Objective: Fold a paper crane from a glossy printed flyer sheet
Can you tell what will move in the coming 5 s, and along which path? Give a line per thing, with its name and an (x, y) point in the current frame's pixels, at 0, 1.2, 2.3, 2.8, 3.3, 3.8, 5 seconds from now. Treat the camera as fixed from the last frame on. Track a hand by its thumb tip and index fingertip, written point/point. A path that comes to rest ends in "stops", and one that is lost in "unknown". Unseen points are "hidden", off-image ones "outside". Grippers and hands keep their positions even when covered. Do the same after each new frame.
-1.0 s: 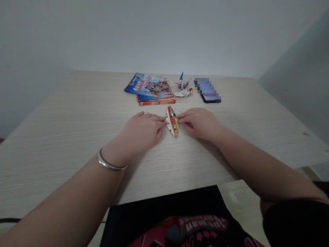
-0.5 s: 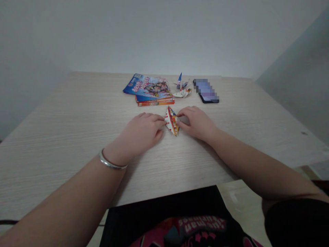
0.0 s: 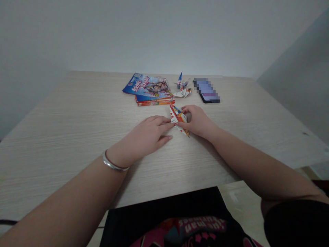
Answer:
left hand: (171, 137)/(175, 125) (170, 135)/(173, 125) (166, 130)/(168, 128) (169, 130)/(171, 129) (168, 132)/(170, 125) (168, 135)/(171, 127) (169, 134)/(170, 131)
right hand: (177, 123)/(180, 115) (180, 124)/(175, 114) (179, 122)/(180, 120) (179, 122)/(179, 119) (181, 123)/(179, 125) (183, 127)/(175, 125) (182, 126)/(183, 127)

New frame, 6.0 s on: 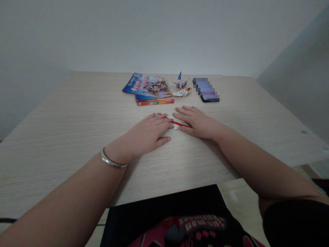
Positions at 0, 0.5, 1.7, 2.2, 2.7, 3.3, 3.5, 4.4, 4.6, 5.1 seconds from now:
left hand: (169, 139)/(173, 126) (172, 143)/(173, 123) (164, 128)/(160, 123) (167, 128)/(168, 127) (166, 127)/(164, 129) (166, 128)/(163, 130) (165, 128)/(161, 131) (167, 128)/(163, 133) (167, 127)/(164, 131) (166, 128)/(166, 129)
right hand: (178, 127)/(172, 116) (180, 121)/(173, 110) (177, 125)/(172, 118) (175, 127)/(171, 127) (174, 126)/(174, 127) (175, 128)/(172, 128) stops

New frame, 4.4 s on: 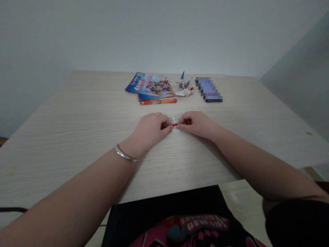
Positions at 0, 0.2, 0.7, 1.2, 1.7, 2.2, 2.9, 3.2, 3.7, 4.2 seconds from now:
left hand: (171, 126)/(166, 131) (171, 126)/(168, 129) (170, 126)/(169, 128) (169, 127)/(169, 129) (170, 127)/(169, 129) (172, 126)/(169, 119) stops
right hand: (177, 127)/(178, 129) (176, 126)/(178, 127) (176, 127)/(177, 127) (176, 127)/(178, 128) (176, 127)/(179, 128) (176, 128)/(179, 127) (181, 128)/(184, 123) (181, 128)/(185, 124) (181, 128)/(185, 124) (184, 128)/(181, 120)

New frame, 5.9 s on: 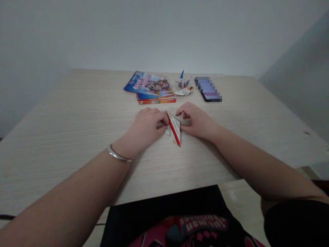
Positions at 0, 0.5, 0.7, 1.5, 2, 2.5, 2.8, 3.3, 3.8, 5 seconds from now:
left hand: (164, 125)/(166, 126) (169, 123)/(167, 129) (170, 126)/(169, 131) (165, 127)/(164, 129) (167, 129)/(165, 129) (168, 127)/(166, 129) (169, 128)/(165, 132) stops
right hand: (180, 126)/(176, 121) (176, 129)/(176, 127) (175, 135)/(174, 129) (176, 129)/(174, 126) (175, 127)/(176, 128) (174, 129)/(173, 128) (174, 128)/(174, 129) (175, 129)/(173, 131) (179, 127)/(175, 128) (174, 128)/(179, 130)

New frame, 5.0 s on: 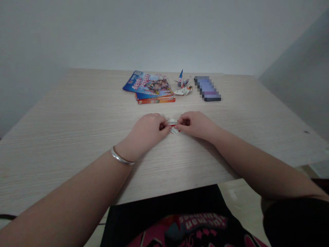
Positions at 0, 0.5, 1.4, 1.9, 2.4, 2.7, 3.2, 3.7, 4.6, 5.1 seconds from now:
left hand: (169, 126)/(163, 133) (169, 127)/(164, 133) (169, 127)/(164, 130) (169, 127)/(165, 111) (167, 128)/(165, 114) (165, 127)/(165, 117) (168, 129)/(169, 119) (166, 127)/(172, 118) (169, 128)/(169, 129) (167, 129)/(168, 131)
right hand: (175, 128)/(180, 130) (175, 128)/(180, 129) (175, 129)/(179, 127) (176, 128)/(180, 124) (180, 129)/(186, 122) (185, 129)/(187, 123) (182, 127)/(177, 118) (178, 129)/(175, 121) (177, 126)/(175, 128) (179, 129)/(175, 130)

